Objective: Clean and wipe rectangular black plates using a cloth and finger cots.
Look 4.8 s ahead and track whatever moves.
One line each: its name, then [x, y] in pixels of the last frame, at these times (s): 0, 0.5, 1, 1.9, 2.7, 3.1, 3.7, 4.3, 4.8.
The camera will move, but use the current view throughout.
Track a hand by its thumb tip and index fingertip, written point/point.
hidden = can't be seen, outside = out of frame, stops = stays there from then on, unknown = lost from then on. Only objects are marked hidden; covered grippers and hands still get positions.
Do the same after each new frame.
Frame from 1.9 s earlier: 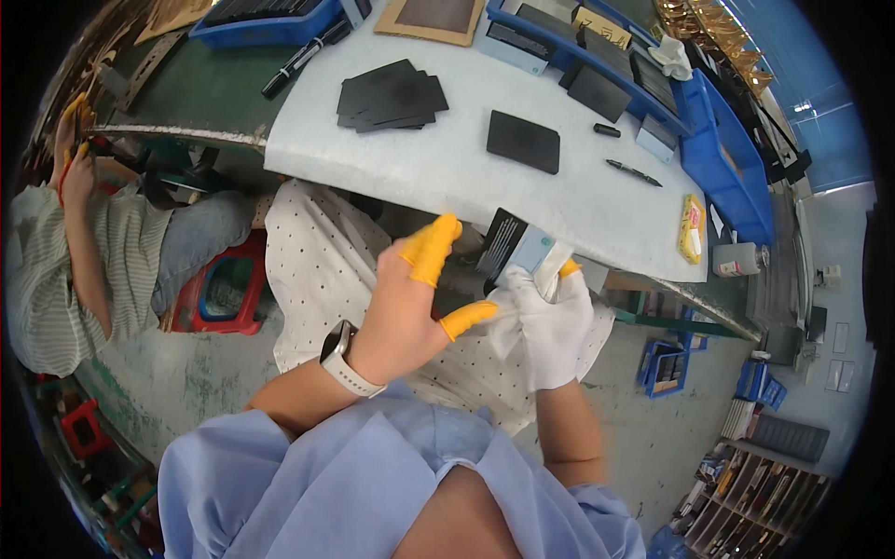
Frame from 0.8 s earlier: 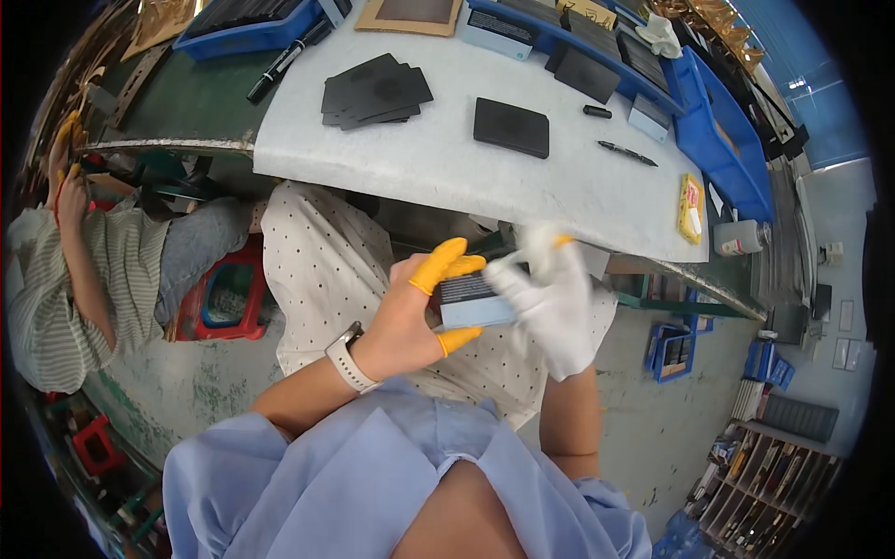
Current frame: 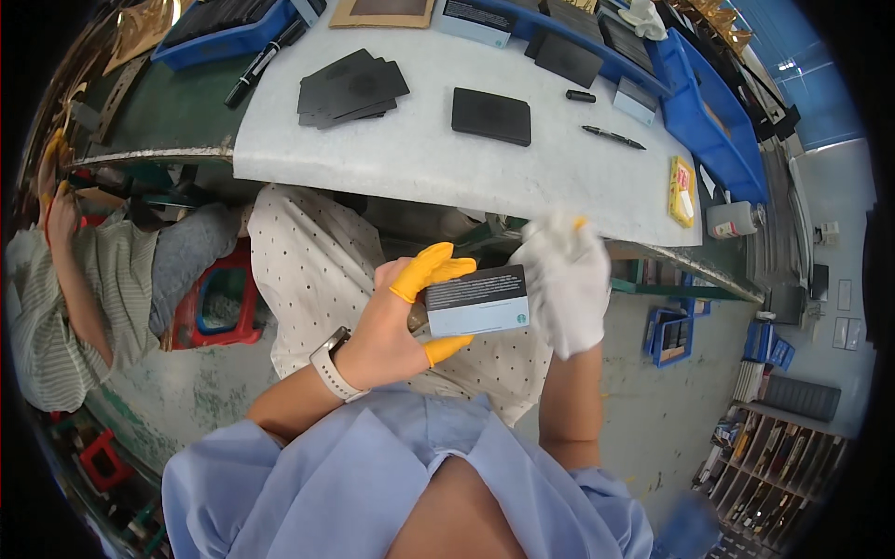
black card with light blue stripe: [477, 300] [473, 305] [472, 302] [460, 280] [481, 288] [472, 271] [468, 269] [462, 274] [473, 296]
white wiping cloth: [547, 246] [569, 250] [556, 257] [550, 276] [489, 326] [537, 255] [523, 248] [578, 263] [572, 241]
left hand: [460, 334]/[459, 250] [456, 339]/[452, 254] [459, 336]/[459, 261] [451, 316]/[435, 234] [497, 334]/[488, 240] [472, 307]/[453, 216] [454, 321]/[418, 231] [441, 321]/[402, 233] [452, 338]/[430, 248]
right hand: [534, 227]/[544, 211] [551, 228]/[564, 206] [555, 222]/[562, 209] [537, 261]/[565, 244] [481, 267]/[484, 252] [508, 260]/[533, 229] [458, 283]/[519, 221] [570, 243]/[591, 227] [561, 219]/[572, 207]

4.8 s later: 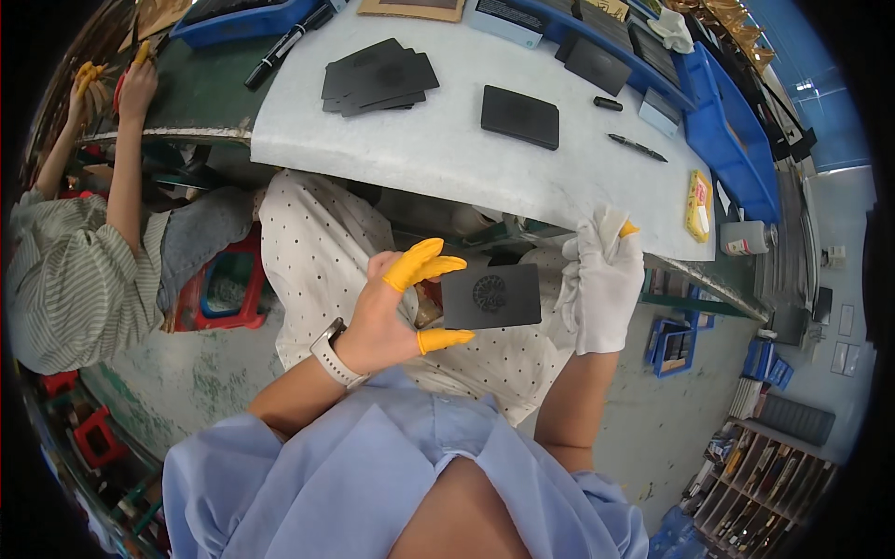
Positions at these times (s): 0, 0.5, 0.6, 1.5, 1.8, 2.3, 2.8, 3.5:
black card with light blue stripe: [491, 296] [476, 284] [480, 298] [484, 276] [472, 266] [475, 275] [488, 286] [461, 266]
white wiping cloth: [592, 247] [502, 246] [510, 248] [556, 246] [583, 253] [578, 256] [549, 246] [511, 275]
left hand: [465, 336]/[451, 245] [458, 337]/[442, 241] [469, 342]/[451, 246] [461, 323]/[441, 246] [458, 320]/[434, 247] [457, 326]/[435, 253] [462, 332]/[440, 253] [471, 323]/[430, 224]
right hand: [582, 224]/[593, 213] [448, 296]/[493, 242] [486, 258]/[504, 239] [486, 270]/[538, 222] [527, 257]/[572, 227] [539, 265]/[577, 226] [519, 255]/[538, 221] [480, 286]/[503, 247]

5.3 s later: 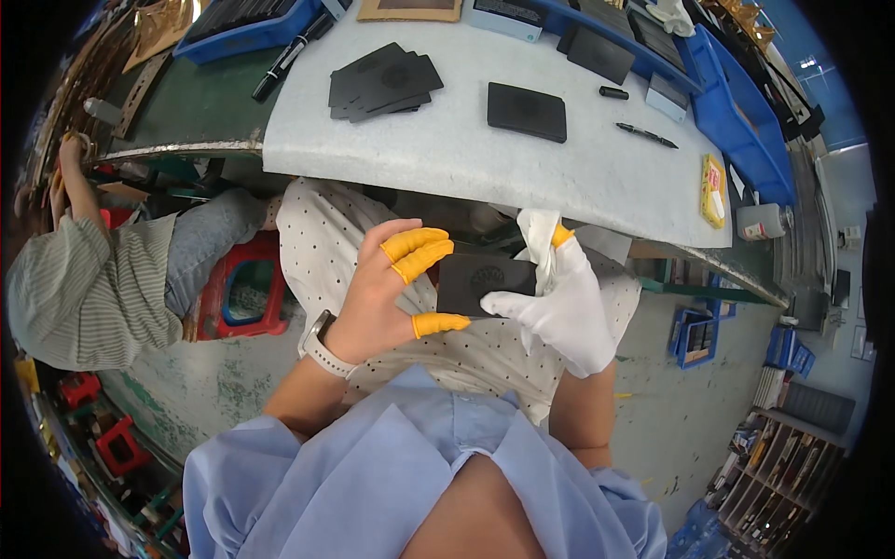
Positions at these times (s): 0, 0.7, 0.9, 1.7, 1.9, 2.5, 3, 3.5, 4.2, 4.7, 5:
black card with light blue stripe: [487, 285] [474, 260] [476, 263] [492, 251] [488, 257] [606, 164] stops
white wiping cloth: [538, 242] [630, 249] [513, 262] [483, 333] [573, 249] [643, 303] [622, 301] [595, 293] [617, 296] [765, 247] [787, 243]
left hand: [459, 326]/[452, 248] [457, 305]/[435, 235] [461, 303]/[439, 236] [482, 311]/[455, 210] [479, 309]/[453, 209] [586, 196]/[598, 127] [595, 253]/[602, 253] [596, 272]/[591, 242] [586, 303]/[580, 279] [597, 287]/[601, 242] [556, 203]/[573, 160]
right hand: [508, 271]/[525, 218] [573, 246]/[610, 230] [496, 290]/[496, 241] [459, 276]/[470, 248] [581, 221]/[589, 204] [694, 306]/[666, 283] [689, 290]/[655, 237] [605, 321]/[575, 254] [628, 286]/[628, 256] [772, 236]/[769, 225] [791, 239]/[788, 221]

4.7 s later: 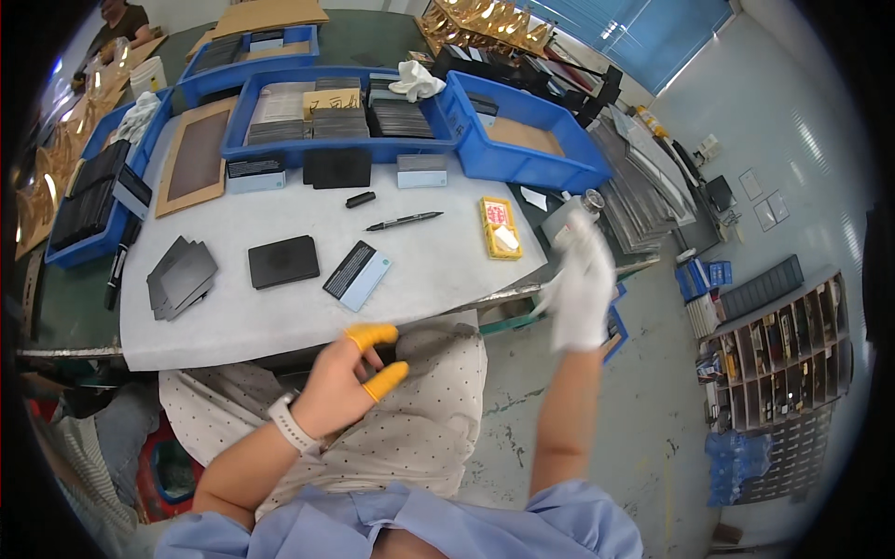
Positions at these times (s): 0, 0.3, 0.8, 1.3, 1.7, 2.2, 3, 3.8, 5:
black card with light blue stripe: [357, 275] [357, 275] [362, 281] [369, 285] [372, 291] [375, 299] stops
white wiping cloth: [571, 249] [611, 221] [610, 222] [541, 244] [525, 247] [531, 246] [458, 327] [414, 339] [404, 344]
left hand: [402, 379]/[391, 340] [345, 322]/[344, 279] [345, 318]/[356, 272] [367, 331]/[384, 256] [395, 334]/[391, 256] [362, 328]/[381, 262] [378, 325]/[379, 263] stops
right hand: [572, 235]/[566, 226] [613, 215]/[604, 200] [610, 215]/[599, 204] [544, 240]/[531, 229] [532, 246]/[516, 236] [531, 241]/[524, 238] [457, 331]/[445, 305] [429, 355]/[401, 323] [419, 351]/[394, 319]

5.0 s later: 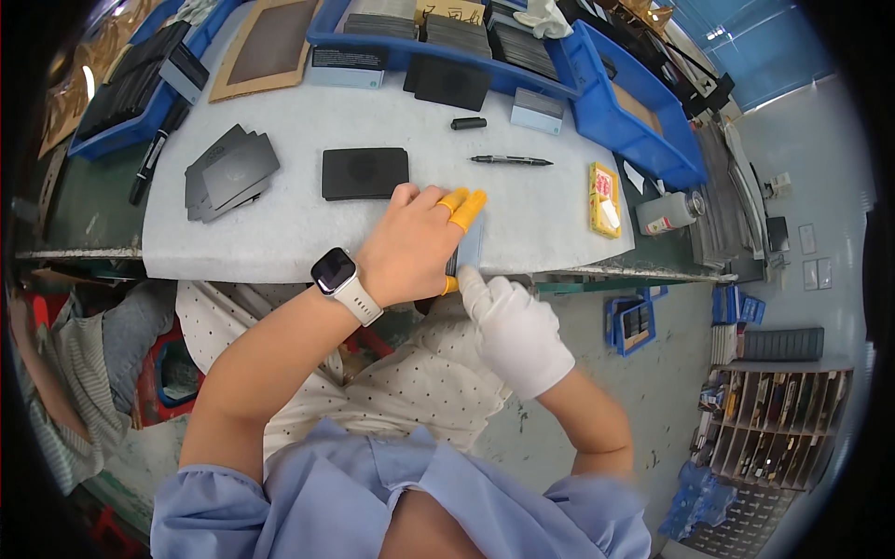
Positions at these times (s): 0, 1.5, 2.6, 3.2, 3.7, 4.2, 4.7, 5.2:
white wiping cloth: [477, 295] [486, 293] [520, 224] [533, 215] [485, 243] [482, 266] [491, 256] [498, 315]
left hand: [449, 270]/[470, 203] [447, 262]/[477, 202] [445, 273]/[454, 241] stops
right hand: [490, 306]/[472, 264] [485, 315]/[476, 274] [483, 234]/[502, 205] [513, 214]/[523, 180] [485, 259]/[478, 218] [485, 275]/[481, 233] [496, 276]/[485, 237] [498, 329]/[488, 295]

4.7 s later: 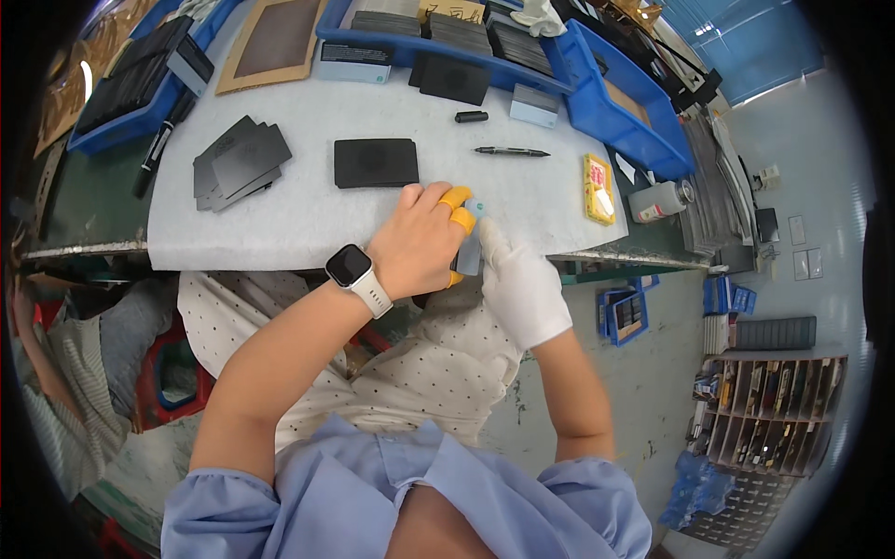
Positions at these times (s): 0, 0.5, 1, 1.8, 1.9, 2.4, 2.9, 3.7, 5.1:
black card with light blue stripe: [467, 245] [466, 237] [466, 235] [394, 314] [398, 308] [395, 352] [398, 364] [414, 335] [384, 323]
white wiping cloth: [492, 243] [502, 300] [529, 290] [493, 290] [441, 305] [461, 278] [419, 301] [482, 267] [487, 309]
left hand: [446, 255]/[456, 227] [446, 252]/[454, 224] [456, 254]/[462, 216] [408, 343]/[379, 261] [406, 343]/[381, 265] [407, 378]/[383, 305] [410, 390]/[396, 317] [389, 378]/[353, 305] [368, 376]/[319, 286]
right hand: [497, 263]/[485, 226] [501, 313]/[491, 281] [513, 300]/[526, 266] [473, 278]/[495, 254] [401, 324]/[429, 278] [423, 273]/[456, 277] [382, 335]/[398, 302] [433, 281]/[461, 248] [432, 325]/[457, 268]

